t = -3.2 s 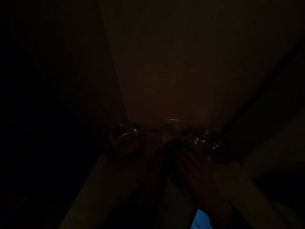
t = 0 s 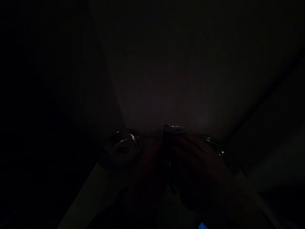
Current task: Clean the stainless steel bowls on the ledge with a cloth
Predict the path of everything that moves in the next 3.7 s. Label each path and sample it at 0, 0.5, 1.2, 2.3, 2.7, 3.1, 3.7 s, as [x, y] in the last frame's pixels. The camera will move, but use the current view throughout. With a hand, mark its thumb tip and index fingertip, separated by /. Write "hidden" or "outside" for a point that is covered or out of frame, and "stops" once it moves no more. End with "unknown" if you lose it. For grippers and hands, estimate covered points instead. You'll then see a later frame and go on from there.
stainless steel bowl: [171, 154] [168, 148] [168, 144] [168, 141] [173, 141] [171, 138] [169, 140]
dark cloth: [185, 172] [192, 175] [190, 173] [180, 166] [179, 169] [178, 167] [175, 167]
left hand: [165, 128]/[172, 125] [154, 126]/[163, 120] [156, 131]/[163, 130] [154, 128]/[161, 124] [158, 128]/[165, 125] [155, 128]/[163, 125] [152, 126]/[160, 121]
right hand: [179, 160]/[169, 146] [193, 164]/[181, 149] [191, 163]/[175, 154] [176, 170]/[163, 162] [173, 172]/[160, 162] [168, 174]/[159, 165] [168, 175]/[156, 167]

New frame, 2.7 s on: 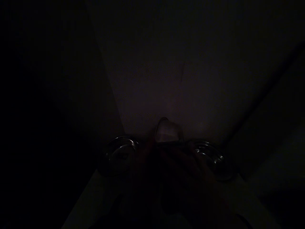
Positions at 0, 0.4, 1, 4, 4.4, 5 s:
dark cloth: [173, 173] [173, 171] [170, 171] [188, 185] [186, 182] [191, 184]
left hand: [153, 133]/[161, 130] [151, 133]/[159, 130] [147, 131]/[156, 126] [142, 129]/[150, 124] [146, 131]/[153, 126] [152, 139]/[152, 143]
right hand: [168, 176]/[155, 166] [163, 177]/[154, 169] [163, 179]/[152, 171] [190, 172]/[176, 163] [189, 166]/[177, 151] [190, 160]/[179, 145]

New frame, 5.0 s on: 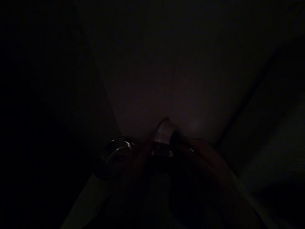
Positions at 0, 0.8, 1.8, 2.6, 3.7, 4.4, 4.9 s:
stainless steel bowl: [165, 145] [165, 149] [166, 149] [168, 153] [171, 157] [167, 154] [168, 153]
dark cloth: [184, 181] [186, 171] [177, 169] [179, 176] [183, 179] [176, 177] [176, 176]
left hand: [148, 140]/[148, 144] [152, 138]/[155, 144] [156, 141]/[161, 147] [159, 145]/[162, 141] [164, 147]/[168, 145] [163, 145]/[167, 141] [160, 145]/[166, 144]
right hand: [183, 158]/[173, 145] [185, 153]/[178, 142] [173, 167]/[164, 160] [175, 164]/[164, 157] [180, 157]/[170, 147] [174, 164]/[164, 156] [173, 165]/[163, 158]

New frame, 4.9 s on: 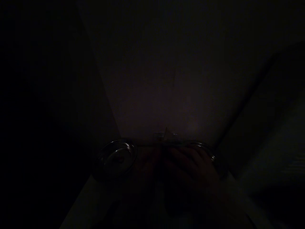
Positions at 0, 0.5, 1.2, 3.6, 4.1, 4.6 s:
stainless steel bowl: [168, 155] [171, 157] [172, 154] [165, 159] [158, 154] [151, 149]
dark cloth: [176, 178] [182, 180] [187, 175] [177, 178] [168, 172] [167, 173]
left hand: [161, 147]/[166, 146] [163, 150]/[166, 151] [160, 149]/[163, 150] [153, 141]/[157, 134] unknown
right hand: [174, 167]/[163, 160] [180, 165]/[167, 156] [190, 160]/[181, 148] [171, 167]/[160, 159] [162, 178]/[153, 175] [167, 173]/[156, 168]

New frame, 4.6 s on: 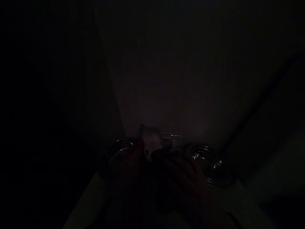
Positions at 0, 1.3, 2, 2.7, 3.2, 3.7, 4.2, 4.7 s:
stainless steel bowl: [152, 150] hidden [167, 148] [170, 158] [170, 162] [171, 163] [172, 165] [173, 167]
dark cloth: [168, 176] [171, 172] [171, 177] [180, 181] [182, 183] [179, 183] [180, 181] [187, 182]
right hand: [168, 176]/[157, 169] [163, 177]/[156, 170] [171, 173]/[161, 162] [177, 172]/[167, 165] [177, 172]/[168, 163] [181, 165]/[171, 153] [175, 170]/[166, 159] [188, 159]/[179, 148]

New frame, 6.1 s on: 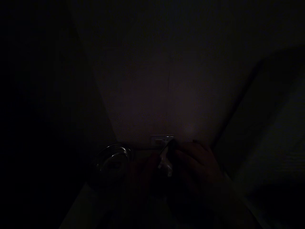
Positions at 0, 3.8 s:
left hand: [158, 150]/[162, 164] [150, 148]/[155, 151]

